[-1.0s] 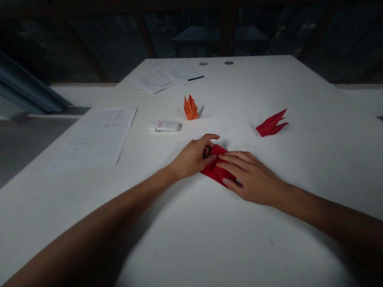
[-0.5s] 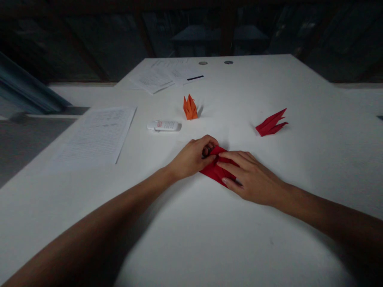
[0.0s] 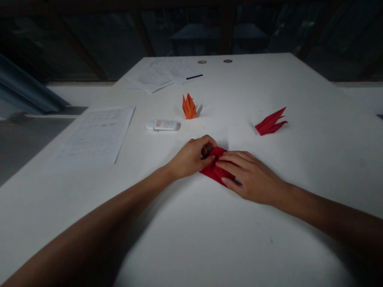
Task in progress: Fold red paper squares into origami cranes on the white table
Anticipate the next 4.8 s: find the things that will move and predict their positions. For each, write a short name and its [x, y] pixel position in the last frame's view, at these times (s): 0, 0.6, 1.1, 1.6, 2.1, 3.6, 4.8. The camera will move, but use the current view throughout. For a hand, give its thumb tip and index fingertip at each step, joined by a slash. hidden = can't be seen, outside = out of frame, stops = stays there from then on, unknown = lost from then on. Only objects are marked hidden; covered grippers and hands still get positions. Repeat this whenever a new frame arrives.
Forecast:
partly folded red origami paper: [218, 166] [220, 169] [220, 169] [220, 169] [220, 167] [225, 153] [233, 167]
left hand: [212, 157]/[215, 150] [211, 165]/[217, 162] [212, 164]/[221, 154] [212, 160]/[223, 154] [214, 166]/[224, 147] [221, 162]/[217, 129] [223, 169]/[225, 145]
right hand: [223, 177]/[216, 166] [222, 179]/[218, 166] [222, 179]/[218, 167] [222, 179]/[217, 167] [224, 177]/[221, 154] [232, 156]/[233, 137] [238, 151]/[234, 151]

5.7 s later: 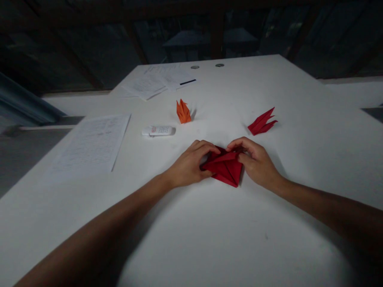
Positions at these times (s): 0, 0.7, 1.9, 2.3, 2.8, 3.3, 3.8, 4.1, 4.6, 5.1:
partly folded red origami paper: [225, 167] [227, 167] [225, 171] [225, 171] [225, 168] [223, 164] [221, 162] [220, 166] [215, 168] [212, 168]
left hand: [215, 172]/[221, 155] [221, 173]/[218, 165] [215, 180]/[215, 172] [210, 175]/[213, 172] [212, 161]/[209, 164] [209, 155]/[208, 157] [212, 158]/[210, 149] [219, 152]/[209, 144] [215, 145]/[206, 147] [208, 146]/[215, 132]
right hand: [240, 157]/[229, 150] [241, 161]/[227, 153] [236, 175]/[223, 174] [236, 178]/[225, 175] [230, 159]/[223, 149] [234, 156]/[223, 147] [232, 157]/[230, 149] [227, 161]/[225, 151] [224, 176]/[216, 169] [219, 196]/[218, 185]

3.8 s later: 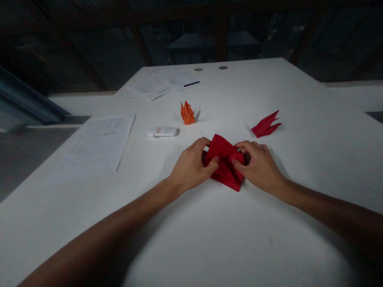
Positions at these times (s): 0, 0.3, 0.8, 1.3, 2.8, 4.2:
partly folded red origami paper: [225, 163] [224, 167] [219, 169] [216, 170] [216, 171] [223, 184]
left hand: [216, 159]/[214, 150] [223, 153]/[213, 145] [219, 146]/[210, 148] [213, 147]/[219, 134] [205, 165]/[211, 164] [218, 178]/[227, 151]
right hand: [236, 158]/[233, 151] [231, 162]/[229, 152] [227, 178]/[219, 171] [223, 198]/[222, 186] [221, 202]/[211, 180] [231, 169]/[227, 171]

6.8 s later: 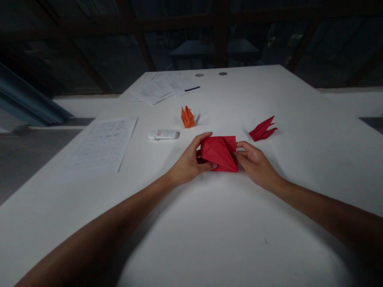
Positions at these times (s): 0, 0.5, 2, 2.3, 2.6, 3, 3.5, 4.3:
partly folded red origami paper: [220, 154] [219, 155] [219, 173] [222, 165] [219, 162] [222, 170] [222, 172] [222, 169]
left hand: [218, 168]/[213, 135] [214, 165]/[212, 136] [221, 166]/[218, 148] [222, 159]/[217, 154] [219, 152]/[213, 153] [220, 168]/[218, 156] [219, 171]/[220, 158] [221, 160]/[218, 150]
right hand: [232, 154]/[229, 150] [230, 156]/[231, 143] [227, 162]/[225, 163] [227, 154]/[227, 151] [226, 156]/[228, 156] [229, 161]/[230, 158] [232, 165]/[230, 169] [228, 158]/[228, 154]

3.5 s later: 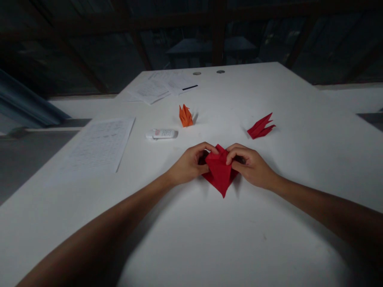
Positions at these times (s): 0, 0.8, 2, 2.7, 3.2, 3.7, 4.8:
partly folded red origami paper: [221, 170] [220, 167] [219, 159] [218, 165] [216, 167] [218, 166] [218, 170]
left hand: [217, 168]/[218, 156] [219, 158]/[217, 148] [186, 149]/[184, 128] [217, 182]/[209, 173] [223, 193]/[210, 174] [214, 171]/[212, 173] [209, 154]/[211, 152]
right hand: [230, 163]/[228, 166] [226, 156]/[226, 152] [239, 160]/[228, 160] [236, 154]/[226, 151] [230, 161]/[223, 161] [231, 160]/[224, 160] [229, 165]/[227, 159]

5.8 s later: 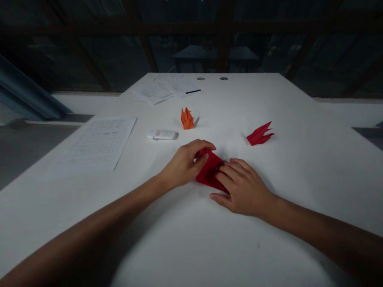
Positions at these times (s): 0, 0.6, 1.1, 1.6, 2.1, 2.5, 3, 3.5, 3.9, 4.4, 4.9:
partly folded red origami paper: [211, 171] [212, 167] [210, 168] [211, 162] [209, 166] [210, 165] [209, 163] stops
left hand: [206, 157]/[216, 151] [199, 170]/[215, 165] [198, 173]/[206, 178] [205, 163]/[209, 163] [198, 176]/[207, 178] [204, 175]/[209, 177] [202, 165]/[206, 167] [200, 174]/[205, 176] [204, 171]/[206, 170] [203, 161]/[205, 159] [202, 157]/[204, 131]
right hand: [212, 196]/[214, 182] [225, 181]/[218, 179] [222, 184]/[213, 183] [221, 180]/[219, 181] [218, 184]/[213, 184] [217, 181]/[215, 183] [220, 180]/[216, 180] [216, 183]/[208, 176] [217, 181]/[214, 183] [217, 183]/[216, 179] [217, 181]/[210, 170]

